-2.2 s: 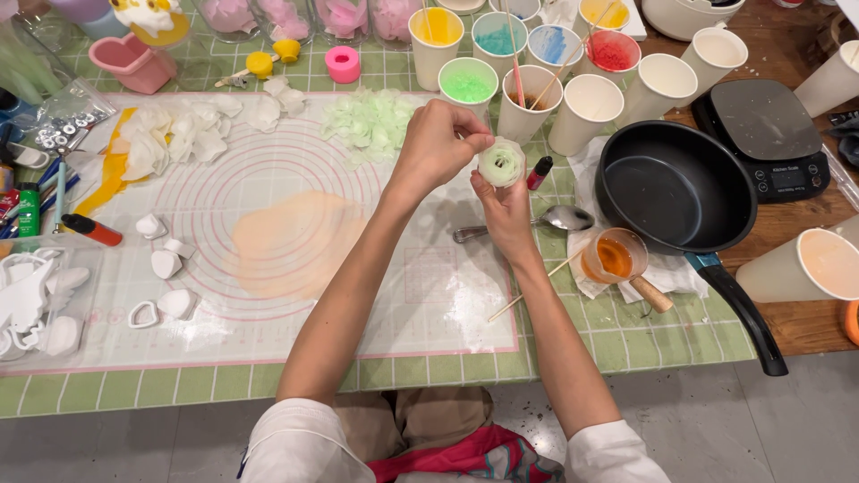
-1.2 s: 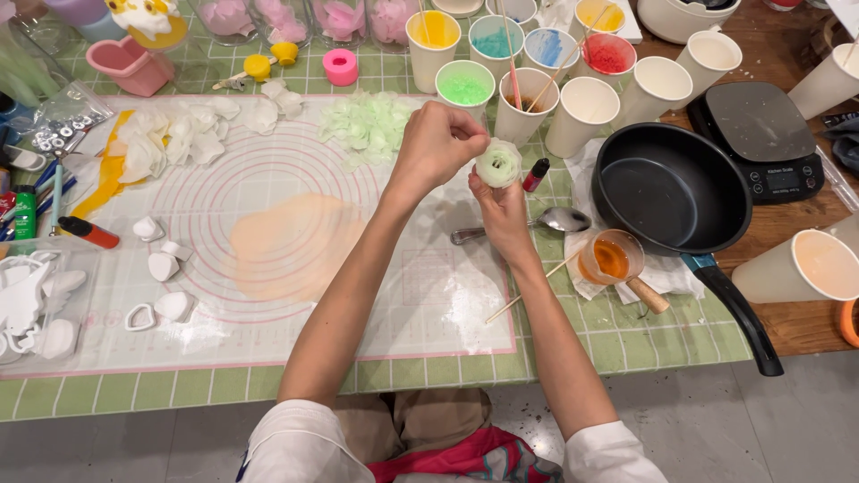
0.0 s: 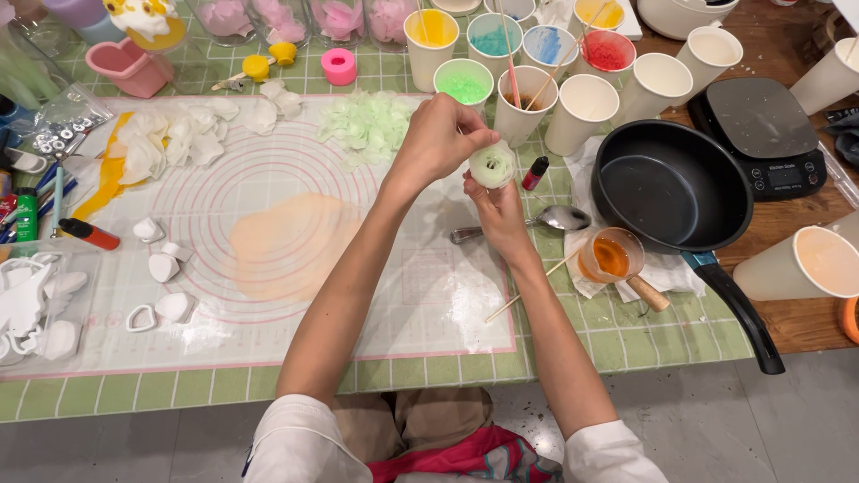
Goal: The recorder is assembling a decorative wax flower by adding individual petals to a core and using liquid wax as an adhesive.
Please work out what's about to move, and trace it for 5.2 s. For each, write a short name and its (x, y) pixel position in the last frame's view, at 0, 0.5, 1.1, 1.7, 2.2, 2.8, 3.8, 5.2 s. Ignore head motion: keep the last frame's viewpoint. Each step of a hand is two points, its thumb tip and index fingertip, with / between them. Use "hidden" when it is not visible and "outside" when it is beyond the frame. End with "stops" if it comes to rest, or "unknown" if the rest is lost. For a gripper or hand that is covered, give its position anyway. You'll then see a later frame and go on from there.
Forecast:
white wax petal: hidden hidden hidden hidden hidden (295, 104) hidden (630, 101)
left hand: (492, 138)/(483, 135) (499, 150)/(491, 140) (490, 165)/(488, 119) (467, 203)/(478, 141) (298, 88)/(297, 70) (286, 83)/(278, 85) (645, 169)/(652, 166) (621, 89)/(617, 89)
right hand: (469, 180)/(472, 167) (461, 188)/(463, 171) (477, 178)/(485, 155) (456, 190)/(473, 147) (464, 186)/(481, 154) (461, 184)/(476, 152) (469, 175)/(490, 150) (475, 177)/(492, 152)

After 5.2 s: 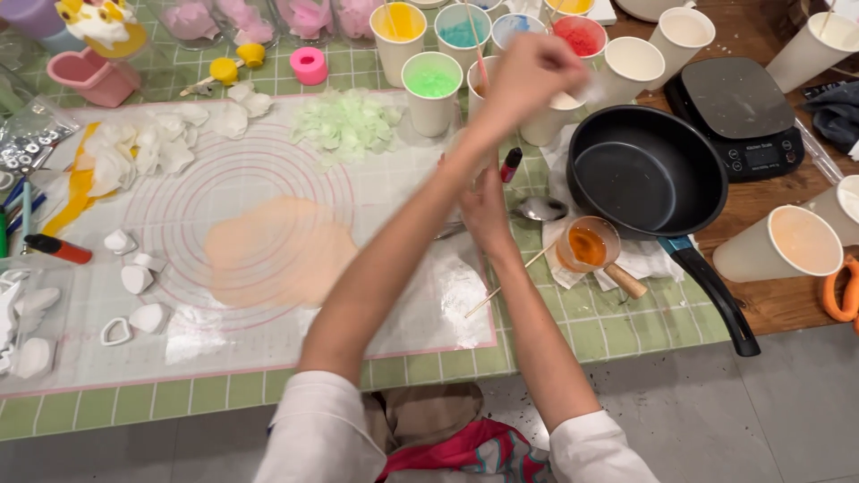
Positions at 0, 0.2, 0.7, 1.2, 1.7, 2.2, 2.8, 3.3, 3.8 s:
white wax petal: (589, 91) (470, 69) (461, 125) (478, 131) (477, 131) hidden hidden hidden hidden
left hand: (579, 79)/(576, 79) (468, 58)/(465, 56) (448, 118)/(448, 118) (463, 124)/(461, 120) (463, 127)/(460, 123) (477, 165)/(466, 115) (477, 174)/(465, 125) (474, 174)/(464, 128) (474, 173)/(463, 121)

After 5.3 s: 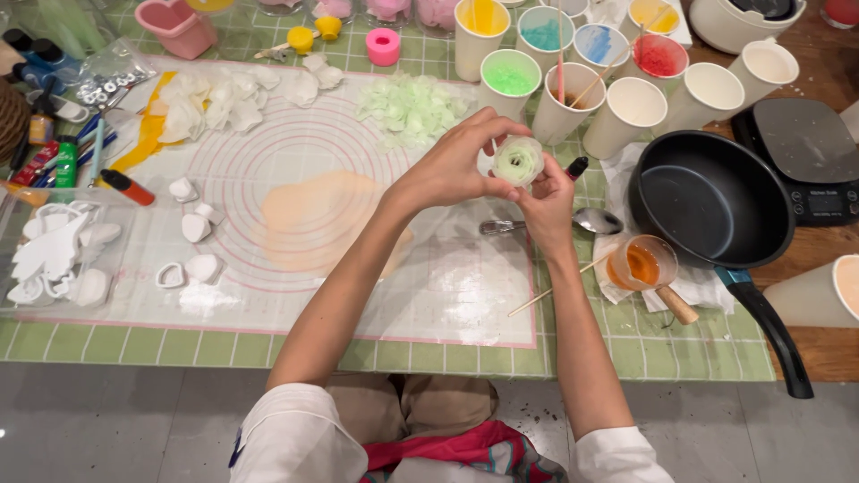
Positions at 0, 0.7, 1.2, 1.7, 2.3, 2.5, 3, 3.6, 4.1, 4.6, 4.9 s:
pale green wax flower: (518, 160) (514, 154) (514, 152) (513, 153) (530, 161) (538, 158) (531, 156) (532, 162) (529, 157) stops
white wax petal: hidden hidden hidden hidden hidden hidden (322, 33) hidden hidden hidden (719, 155)
left hand: (514, 203)/(529, 135) (506, 190)/(526, 123) (506, 194)/(526, 125) (510, 194)/(523, 125) (320, 28)/(324, 15) (304, 49)/(296, 43) (325, 27)/(321, 21) (655, 130)/(659, 121) (680, 198)/(692, 193) (685, 201)/(695, 197) (709, 143)/(711, 141)
right hand: (504, 183)/(517, 150) (535, 179)/(511, 152) (548, 160)/(517, 141) (496, 181)/(512, 138) (503, 182)/(525, 145) (507, 179)/(528, 144) (503, 180)/(525, 141) (507, 177)/(522, 150) (507, 178)/(522, 143) (507, 175)/(529, 142) (504, 175)/(532, 141)

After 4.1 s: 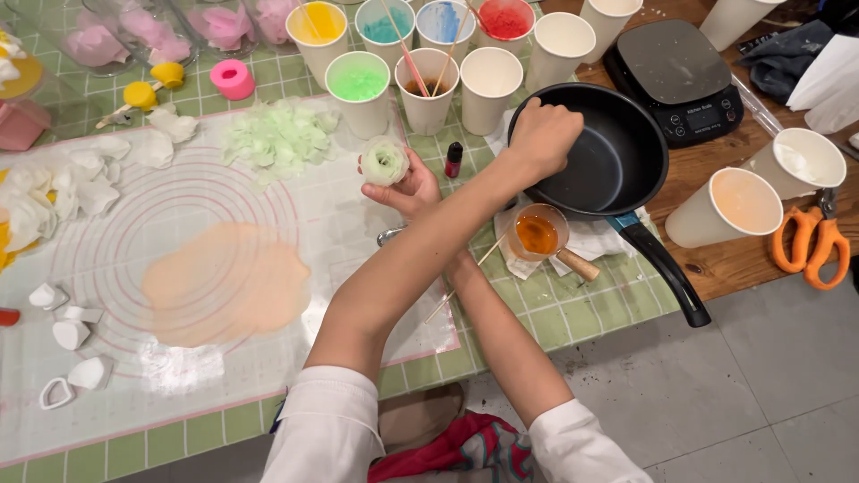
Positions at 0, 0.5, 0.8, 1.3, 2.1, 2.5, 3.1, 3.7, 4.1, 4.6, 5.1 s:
white wax petal: hidden hidden (559, 103) (359, 117) (374, 137) (369, 142) hidden hidden hidden hidden hidden
left hand: (552, 150)/(561, 143) (557, 153)/(564, 146) (547, 94)/(548, 92) (345, 108)/(347, 103) (367, 137)/(367, 131) (363, 139)/(364, 134) (358, 145)/(361, 140) (357, 146)/(359, 142) (358, 146)/(359, 142) (359, 146)/(360, 140) (345, 153)/(350, 132)
right hand: (367, 189)/(375, 148) (366, 186)/(380, 145) (362, 189)/(379, 144) (363, 181)/(390, 139) (363, 180)/(378, 137) (363, 183)/(367, 152) (364, 186)/(370, 156) (359, 187)/(372, 148) (356, 188)/(369, 147) (357, 186)/(372, 143) (362, 182)/(369, 150)

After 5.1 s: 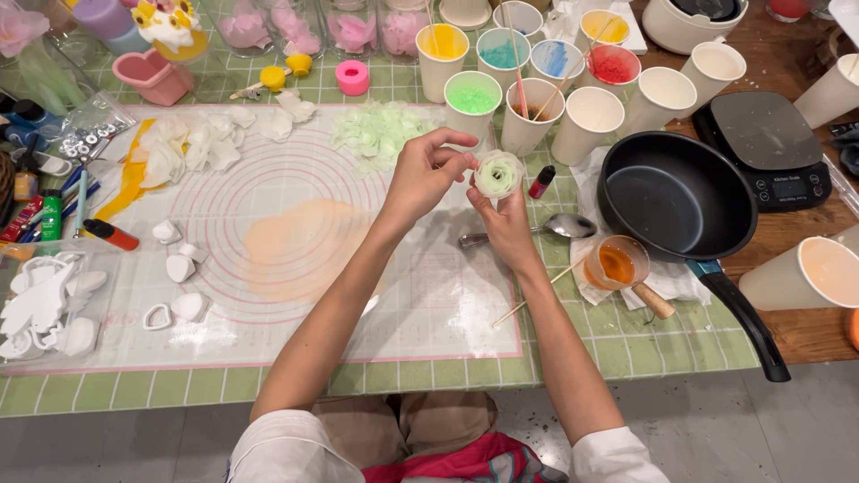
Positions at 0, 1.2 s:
left hand: (467, 160)/(474, 142) (279, 87)/(278, 80)
right hand: (470, 189)/(481, 162) (469, 194)/(478, 182)

